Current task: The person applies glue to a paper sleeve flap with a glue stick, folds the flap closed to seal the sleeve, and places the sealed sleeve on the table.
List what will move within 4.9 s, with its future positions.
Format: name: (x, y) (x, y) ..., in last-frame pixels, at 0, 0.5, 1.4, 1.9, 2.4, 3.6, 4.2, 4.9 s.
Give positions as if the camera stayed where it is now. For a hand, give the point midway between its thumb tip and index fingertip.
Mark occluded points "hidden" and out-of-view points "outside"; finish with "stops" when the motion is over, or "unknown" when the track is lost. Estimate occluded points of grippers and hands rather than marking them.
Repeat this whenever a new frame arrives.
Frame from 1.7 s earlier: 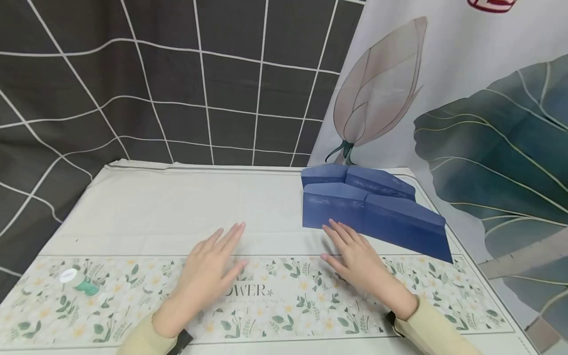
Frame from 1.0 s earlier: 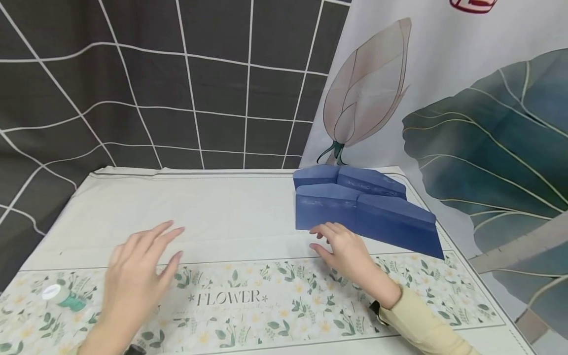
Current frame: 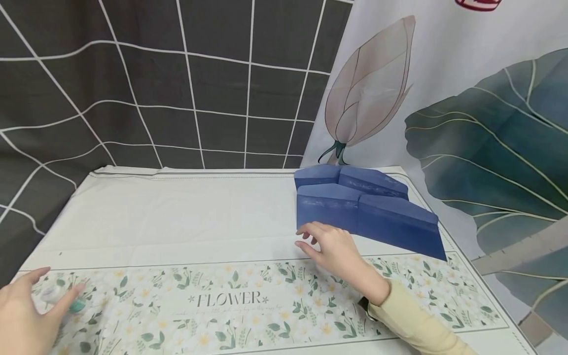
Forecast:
green and white glue stick: (75, 305) (71, 304) (168, 260) (237, 261) (265, 267) (270, 271) (268, 271) (263, 270)
white glue stick cap: (53, 295) (53, 293) (177, 248) (249, 255) (277, 262) (285, 268) (287, 270) (294, 265)
left hand: (52, 279) (58, 294) (181, 246) (252, 256) (279, 267) (282, 272) (282, 276) (275, 272)
right hand: (301, 240) (300, 244) (293, 247) (281, 249) (281, 263) (289, 274) (291, 277) (294, 270)

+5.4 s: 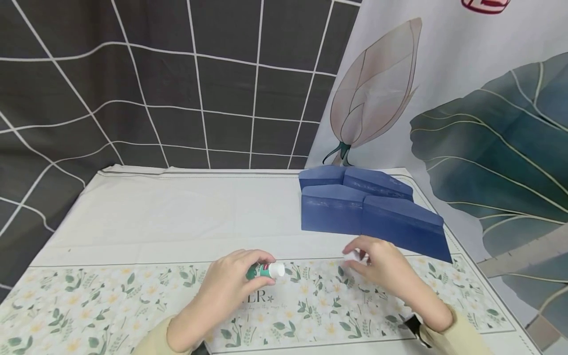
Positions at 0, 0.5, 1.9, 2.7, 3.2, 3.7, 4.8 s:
green and white glue stick: (264, 272) (268, 279) (296, 250) (300, 241) (299, 239) (296, 242) (304, 239)
white glue stick cap: (354, 256) (379, 269) (388, 271) stops
left hand: (279, 274) (287, 277) (297, 249) (294, 238) (292, 235) (290, 238) (297, 237)
right hand: (349, 260) (382, 276) (308, 264) (316, 252) (316, 255) (314, 248) (325, 246)

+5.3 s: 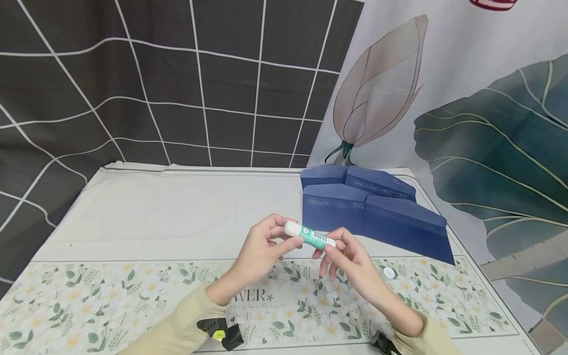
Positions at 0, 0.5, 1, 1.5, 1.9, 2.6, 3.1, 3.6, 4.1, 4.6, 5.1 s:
green and white glue stick: (311, 236) (330, 230) (327, 244) (327, 243) (327, 242) (335, 240) (292, 240) (255, 259) (240, 263) (241, 261) (242, 259)
blue paper sleeve: (334, 208) (334, 208) (334, 208) (335, 209) (330, 206) (286, 225) (279, 280) (276, 289) (277, 290) (281, 286) (282, 283)
left hand: (304, 236) (314, 216) (310, 189) (310, 190) (303, 185) (253, 200) (242, 247) (235, 258) (260, 318) (273, 327) (276, 322)
right hand: (329, 246) (346, 234) (342, 240) (342, 239) (342, 239) (341, 236) (293, 236) (250, 259) (236, 266) stops

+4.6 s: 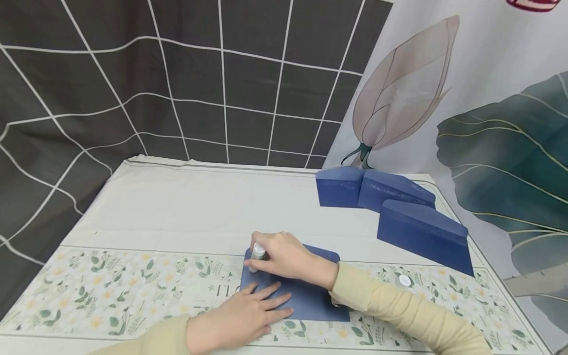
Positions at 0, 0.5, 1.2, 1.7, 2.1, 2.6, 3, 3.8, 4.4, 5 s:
green and white glue stick: (257, 258) (257, 257) (257, 255) (260, 254) (271, 255) (285, 255) (295, 257) (324, 261) (343, 262) (348, 265)
right hand: (251, 260) (253, 260) (255, 258) (258, 258) (270, 258) (284, 258) (293, 259) (322, 262) (340, 264) (348, 263)

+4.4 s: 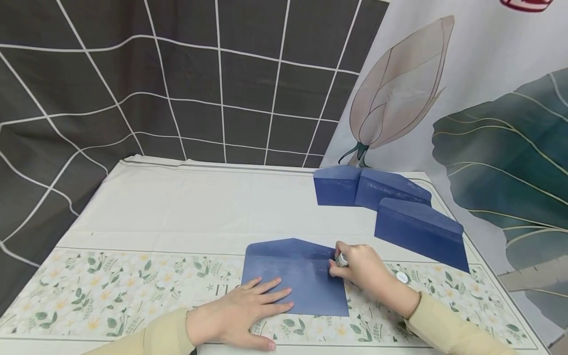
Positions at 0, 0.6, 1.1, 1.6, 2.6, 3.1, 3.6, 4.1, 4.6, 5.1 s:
green and white glue stick: (341, 260) (346, 263) (348, 246) (278, 242) (253, 246) (258, 248) (278, 249) (299, 251) (318, 253) (338, 255)
right hand: (338, 262) (346, 261) (345, 244) (275, 242) (251, 250) (257, 250) (277, 252) (297, 253) (316, 255) (337, 257)

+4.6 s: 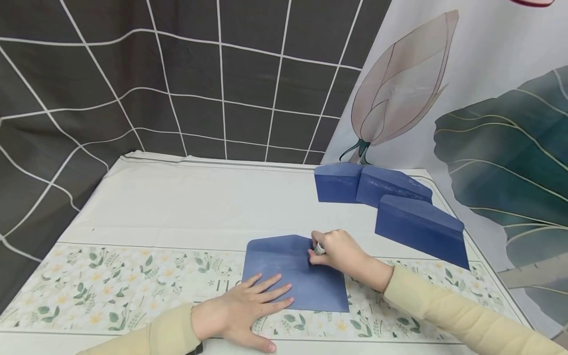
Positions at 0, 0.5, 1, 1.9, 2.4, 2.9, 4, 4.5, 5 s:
green and white glue stick: (319, 249) (338, 252) (345, 252) (343, 248) (339, 256) (348, 255) (343, 233) (321, 221) (314, 223)
right hand: (317, 251) (338, 254) (343, 253) (343, 244) (338, 255) (345, 256) (345, 233) (323, 225) (316, 226)

